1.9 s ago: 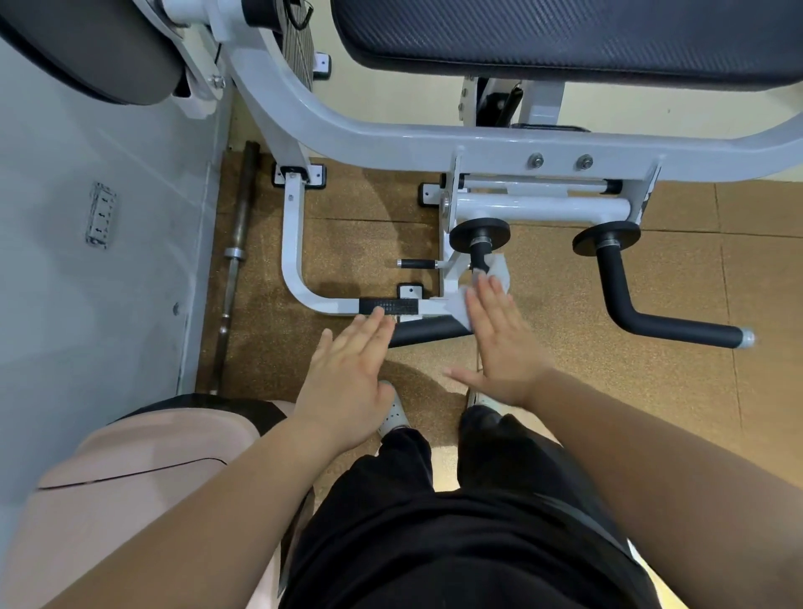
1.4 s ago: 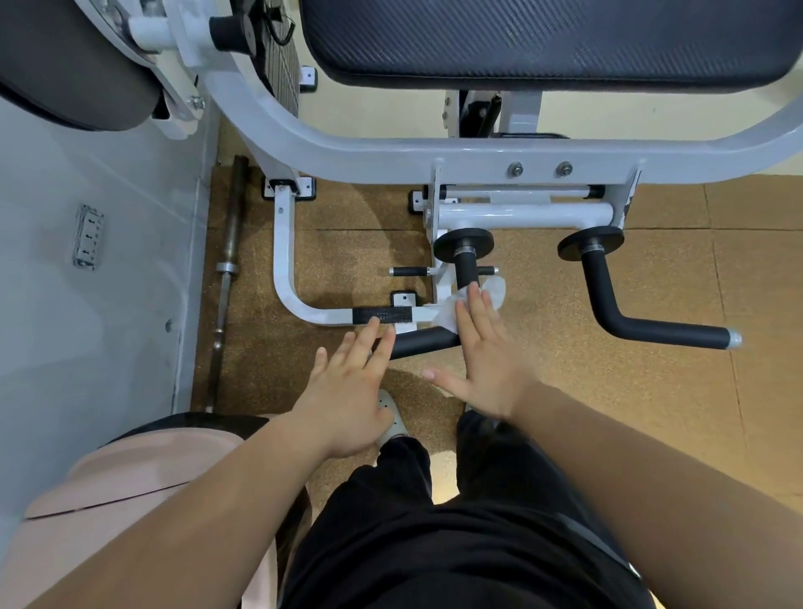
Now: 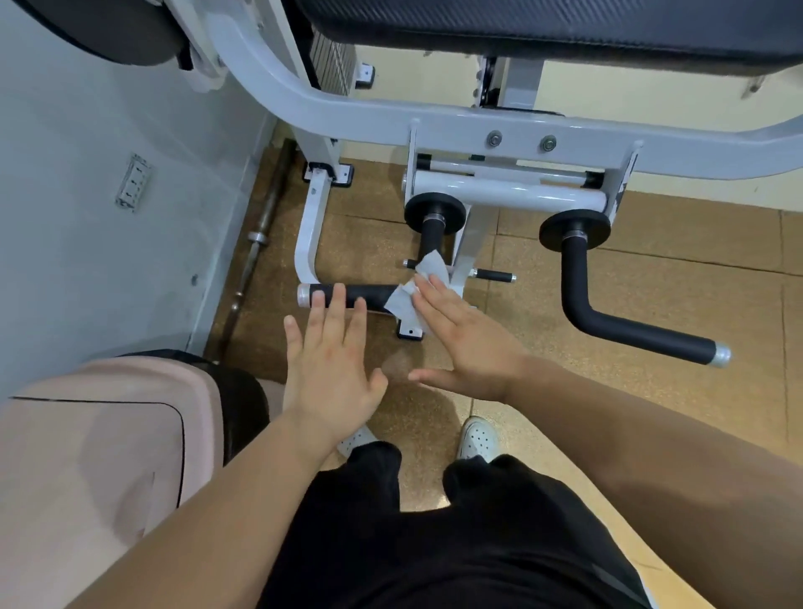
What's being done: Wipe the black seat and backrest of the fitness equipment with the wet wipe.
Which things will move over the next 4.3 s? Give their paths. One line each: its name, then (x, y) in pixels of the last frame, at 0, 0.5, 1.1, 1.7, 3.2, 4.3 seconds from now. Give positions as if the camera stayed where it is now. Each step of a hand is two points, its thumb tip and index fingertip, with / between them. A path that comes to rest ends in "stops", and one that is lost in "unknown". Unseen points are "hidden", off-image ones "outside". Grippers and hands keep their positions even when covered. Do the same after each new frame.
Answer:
white wet wipe: (415, 290) (457, 312) (487, 228) (479, 193) (454, 277) (438, 308)
left hand: (383, 362)/(358, 294) (406, 363)/(405, 324) (453, 277)/(461, 240) (461, 252)/(470, 221) (425, 314)/(429, 293) (415, 326)/(418, 299)
right hand: (407, 372)/(416, 284) (437, 356)/(464, 300) (477, 254)/(494, 223) (468, 224)/(478, 184) (443, 304)/(451, 275) (415, 334)/(427, 308)

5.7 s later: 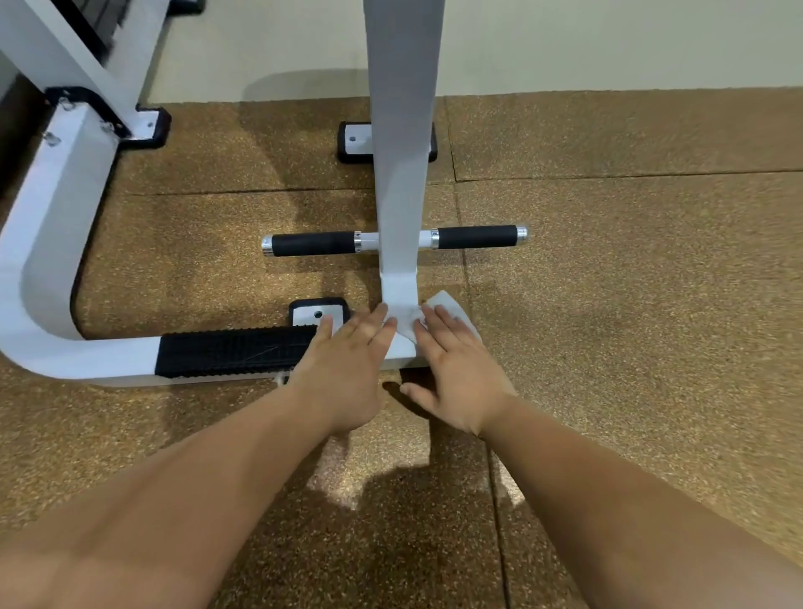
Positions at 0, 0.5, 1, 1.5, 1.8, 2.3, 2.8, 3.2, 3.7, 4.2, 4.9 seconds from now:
white wet wipe: (438, 318) (468, 226) (470, 223) (487, 224) (491, 224) (488, 231) (480, 231) (385, 326) (363, 325) (305, 277) (276, 232)
left hand: (386, 378)/(394, 308) (405, 352)/(404, 285) (399, 363)/(401, 287) (411, 350)/(405, 286) (410, 353)/(404, 287) (411, 352)/(404, 285) (404, 351)/(405, 286) (328, 353)/(324, 294) (365, 402)/(378, 321) (312, 329)/(296, 271) (306, 284)/(300, 218)
right hand: (401, 382)/(415, 315) (429, 255)/(464, 215) (424, 253)/(472, 213) (442, 256)/(491, 212) (455, 265)/(498, 216) (435, 277)/(478, 222) (448, 274)/(466, 217) (369, 358)/(378, 306) (390, 348)/(400, 308) (340, 360)/(350, 299) (338, 365)/(354, 294)

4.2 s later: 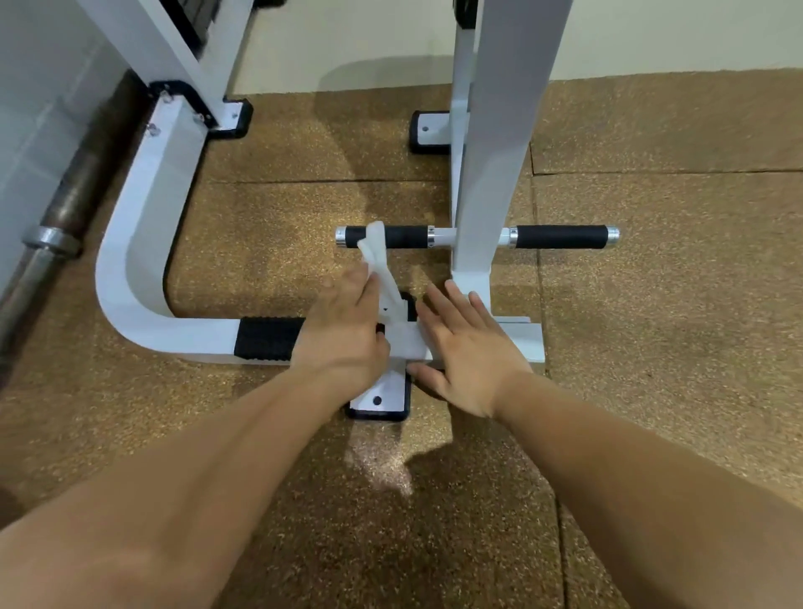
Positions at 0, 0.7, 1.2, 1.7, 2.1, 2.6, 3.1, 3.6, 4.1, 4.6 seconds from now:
white wet wipe: (379, 271) (351, 224) (353, 220) (400, 223) (409, 228) (395, 228) (391, 234) (347, 321) (342, 327) (341, 341)
left hand: (383, 324)/(370, 265) (376, 277)/(375, 211) (358, 270)/(361, 204) (379, 276)/(395, 208) (387, 278)/(415, 218) (375, 259)/(380, 233) (370, 260)/(406, 226) (380, 385)/(377, 324) (397, 413)/(384, 330) (391, 374)/(370, 310)

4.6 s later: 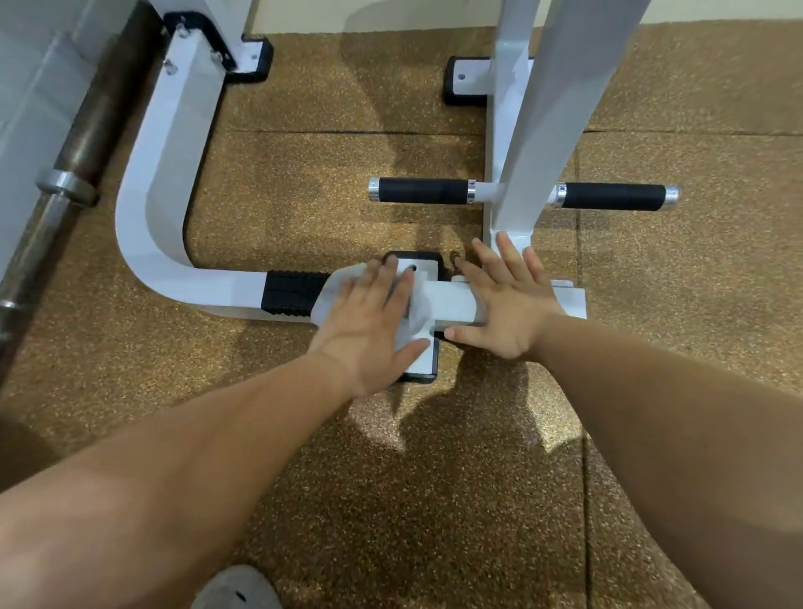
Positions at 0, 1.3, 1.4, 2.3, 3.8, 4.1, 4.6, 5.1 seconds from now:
white wet wipe: (373, 299) (321, 291) (315, 292) (225, 285) (122, 204) (125, 177) (132, 159) (141, 146)
left hand: (425, 335)/(403, 268) (392, 346)/(356, 270) (369, 334)/(336, 266) (260, 350)/(246, 264) (179, 220)/(151, 192) (170, 191)/(140, 167) (172, 175)/(149, 148) (178, 164)/(152, 135)
right hand: (442, 327)/(458, 251) (429, 318)/(459, 257) (409, 306)/(450, 242) (245, 337)/(287, 244) (179, 261)/(235, 226) (182, 262)/(242, 235) (183, 265)/(255, 266) (175, 262)/(249, 257)

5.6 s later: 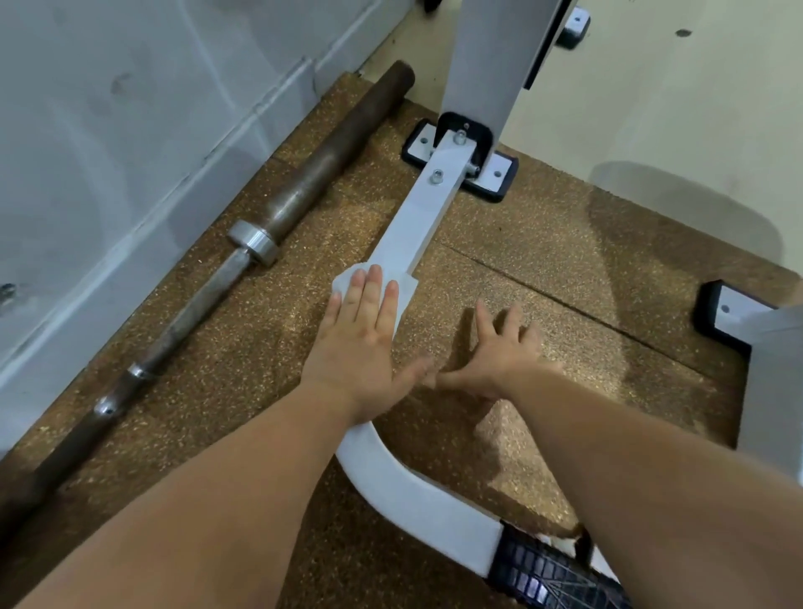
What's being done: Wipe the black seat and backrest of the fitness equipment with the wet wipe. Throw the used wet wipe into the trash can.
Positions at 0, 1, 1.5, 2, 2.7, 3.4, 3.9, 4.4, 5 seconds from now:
white wet wipe: (375, 289) (423, 210) (428, 223) (455, 164) (415, 211) (345, 401) outside hidden hidden
left hand: (429, 351)/(388, 275) (461, 275)/(443, 194) (415, 202)/(418, 190) (466, 215)/(462, 143) (458, 277)/(443, 207) (387, 444)/(353, 376) outside unknown
right hand: (425, 370)/(485, 292) (440, 386)/(491, 281) (442, 385)/(492, 281) (443, 384)/(492, 281) (442, 384)/(493, 280) (434, 385)/(476, 299) outside/(300, 559) unknown

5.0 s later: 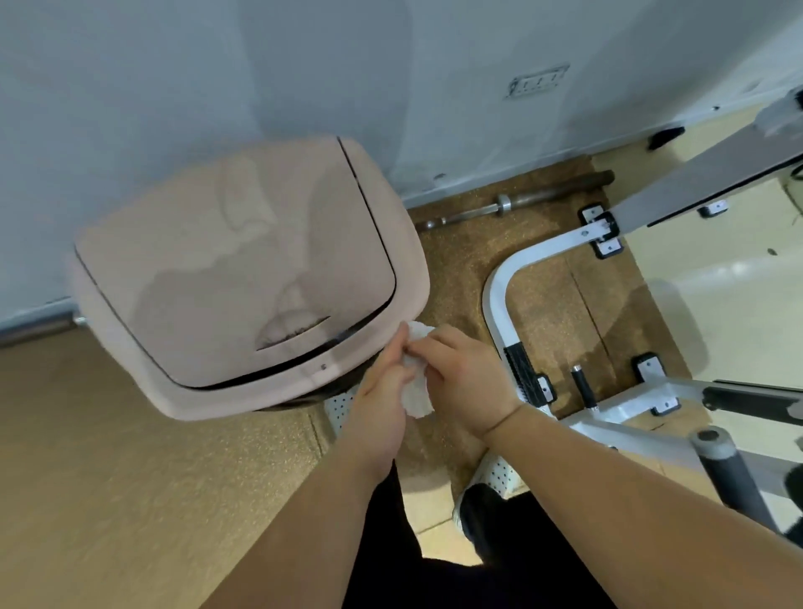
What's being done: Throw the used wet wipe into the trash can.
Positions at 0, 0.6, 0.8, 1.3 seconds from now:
white wet wipe: (417, 368) (363, 291) (359, 285) hidden
pink trash can swing lid: (238, 266) (278, 267) (279, 252) (283, 268)
left hand: (412, 362)/(411, 320) (293, 328)/(276, 286) (281, 317)/(268, 278) (263, 312)/(246, 269)
right hand: (426, 359)/(407, 344) (362, 336)/(352, 291) (342, 337)/(343, 298) (347, 335)/(355, 292)

